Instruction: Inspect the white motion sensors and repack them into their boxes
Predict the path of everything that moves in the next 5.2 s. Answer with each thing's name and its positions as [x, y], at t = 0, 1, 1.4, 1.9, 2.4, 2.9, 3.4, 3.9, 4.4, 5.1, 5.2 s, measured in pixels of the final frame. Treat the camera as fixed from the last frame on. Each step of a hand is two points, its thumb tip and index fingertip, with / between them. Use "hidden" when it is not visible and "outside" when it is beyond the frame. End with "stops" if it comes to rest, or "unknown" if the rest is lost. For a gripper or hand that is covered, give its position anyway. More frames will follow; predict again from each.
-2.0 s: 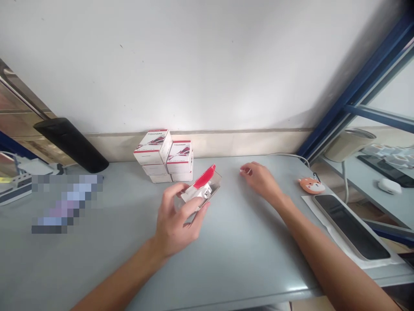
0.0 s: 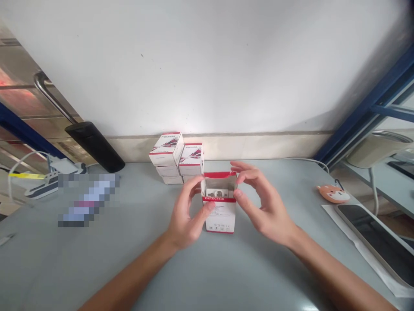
red and white detector box: [220, 209] [223, 211] [223, 211] [207, 176] [191, 149] [190, 148] [258, 149] [290, 144] stops
red and white detector box: [166, 149] [166, 149] [166, 149] [166, 149] [166, 149] [165, 149] [232, 148] [263, 144] stops
stack of four red and white boxes: [181, 169] [181, 169] [181, 169] [181, 169] [181, 169] [178, 175] [246, 175] [272, 169] stops
left hand: [210, 202]/[206, 178] [212, 205]/[210, 184] [212, 203]/[218, 194] [181, 174]/[180, 167] [161, 164]/[160, 155] [160, 165]/[159, 155] [230, 185]/[222, 159] [262, 174]/[252, 148] [266, 170]/[251, 148] [269, 166]/[251, 149] [270, 166]/[251, 149]
right hand: [236, 193]/[235, 186] [231, 198]/[224, 191] [230, 205]/[224, 200] [222, 202]/[221, 174] [200, 167]/[180, 161] [199, 171]/[207, 149] [271, 161]/[267, 154] [299, 155]/[298, 151] [296, 154]/[297, 149] [294, 154]/[295, 153] [295, 154]/[295, 153]

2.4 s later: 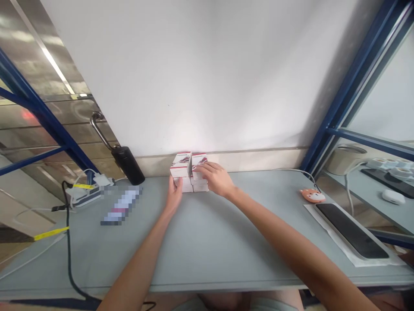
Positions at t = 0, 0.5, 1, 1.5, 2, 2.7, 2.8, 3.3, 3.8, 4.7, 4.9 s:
red and white detector box: [201, 163] [200, 163] [250, 162] [275, 157] [274, 157] [274, 156] [275, 156] [275, 157] [273, 158] stops
red and white detector box: [181, 164] [181, 164] [231, 162] [255, 158] [255, 158] [255, 158] [255, 158] [256, 158] [255, 158] [220, 189] [223, 188]
stack of four red and white boxes: [191, 183] [193, 183] [245, 179] [264, 175] [265, 176] [265, 176] [265, 176] [265, 177] [261, 175] stops
left hand: [180, 175]/[178, 169] [179, 176]/[176, 169] [231, 189]/[224, 171] [255, 182]/[246, 162] [258, 178]/[246, 162] [260, 175]/[246, 162] [261, 175]/[246, 162] [262, 171]/[245, 156] [263, 168]/[255, 155] [202, 180]/[219, 186] [206, 189]/[204, 178]
right hand: [208, 176]/[194, 172] [207, 180]/[212, 164] [259, 170]/[258, 166] [281, 165]/[282, 162] [278, 165]/[281, 161] [277, 165]/[280, 164] [278, 165]/[280, 165] [276, 165]/[279, 165] [275, 165]/[278, 165] [235, 187]/[235, 178] [234, 189]/[237, 179]

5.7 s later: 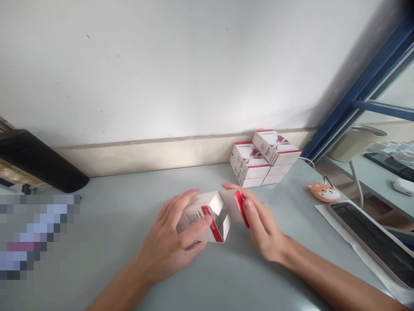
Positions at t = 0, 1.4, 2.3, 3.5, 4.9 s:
red and white detector box: [204, 219] [196, 213] [185, 200] [163, 199] [163, 199]
white motion sensor: hidden [210, 214] [223, 180] [201, 215] [208, 233]
clear plastic bag: hidden [213, 211] [227, 177] [252, 156] [211, 179]
left hand: [196, 227]/[206, 220] [192, 220]/[203, 205] [186, 208]/[187, 187] [189, 208]/[205, 203] [200, 232]/[207, 223]
right hand: [242, 203]/[225, 189] [219, 217]/[214, 210] [253, 179]/[246, 181] [276, 176]/[276, 170] [224, 198]/[218, 215]

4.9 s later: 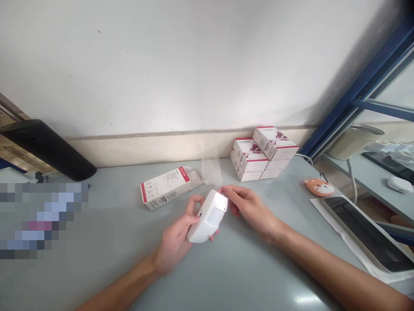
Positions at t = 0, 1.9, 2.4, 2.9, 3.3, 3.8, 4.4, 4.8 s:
left hand: [201, 217]/[207, 210] [198, 214]/[211, 212] [198, 209]/[211, 210] [195, 211]/[211, 208] [194, 213]/[212, 207] [195, 214]/[213, 208] [195, 211]/[214, 209] [198, 212]/[218, 216]
right hand: [223, 188]/[218, 203] [287, 148]/[279, 162] unknown

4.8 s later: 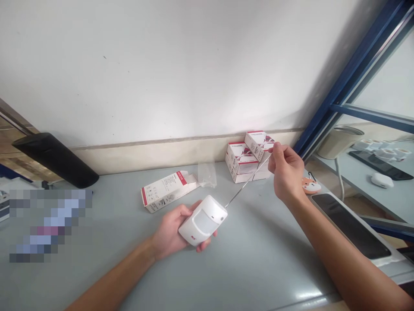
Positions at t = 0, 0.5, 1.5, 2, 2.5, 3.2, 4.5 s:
white motion sensor: [203, 221] [201, 218] [185, 200] [176, 195] [190, 206] stops
clear plastic bag: [207, 175] [207, 175] [207, 175] [209, 166] [233, 167] [221, 176] [209, 178]
left hand: [194, 212]/[212, 215] [192, 211]/[208, 206] [178, 194]/[190, 189] [169, 189]/[179, 185] [179, 203]/[196, 195] [182, 204]/[201, 198] [183, 204]/[198, 192]
right hand: [277, 142]/[273, 157] [259, 156]/[257, 166] [221, 192]/[212, 178] [218, 174]/[216, 168] [255, 155]/[249, 154] [241, 159]/[233, 160] [214, 194]/[211, 196]

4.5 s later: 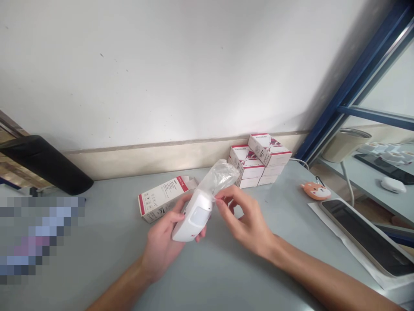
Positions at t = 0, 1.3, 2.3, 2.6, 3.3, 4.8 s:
white motion sensor: [195, 216] [205, 204] [208, 204] [207, 202] [209, 207] [191, 200]
clear plastic bag: [214, 184] [209, 182] [206, 199] [205, 198] [208, 203] [194, 198]
left hand: [186, 214]/[202, 200] [198, 210]/[198, 189] [207, 218]/[204, 199] [206, 219]/[202, 196] [200, 215]/[191, 208] [186, 196]/[193, 187]
right hand: [220, 202]/[216, 204] [212, 207]/[210, 200] [211, 219]/[207, 207] [213, 214]/[207, 200] [214, 211]/[209, 205] [212, 211]/[209, 199]

